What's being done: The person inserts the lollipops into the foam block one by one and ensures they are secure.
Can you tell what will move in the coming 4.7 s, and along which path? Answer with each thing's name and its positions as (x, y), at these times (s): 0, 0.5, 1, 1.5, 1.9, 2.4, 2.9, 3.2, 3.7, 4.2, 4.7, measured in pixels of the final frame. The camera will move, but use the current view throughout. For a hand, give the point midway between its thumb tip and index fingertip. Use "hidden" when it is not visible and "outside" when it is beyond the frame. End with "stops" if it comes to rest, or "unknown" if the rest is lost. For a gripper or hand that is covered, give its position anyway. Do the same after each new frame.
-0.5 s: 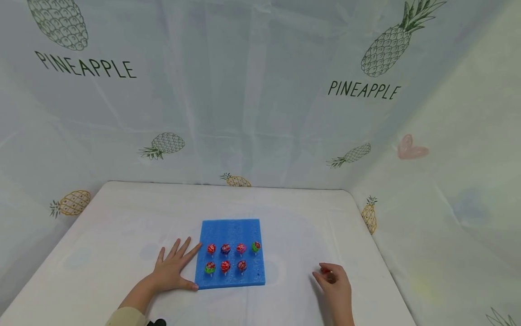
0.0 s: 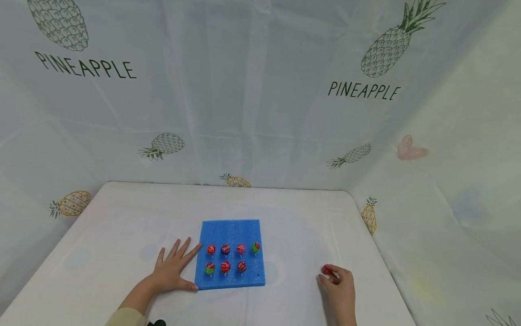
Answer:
red lollipop: (326, 270) (324, 272) (316, 270) (297, 270) (288, 271) (276, 267) (267, 265) (265, 265) stops
right hand: (328, 276) (327, 278) (319, 276) (298, 276) (287, 275) (275, 270) (267, 267) (265, 267) stops

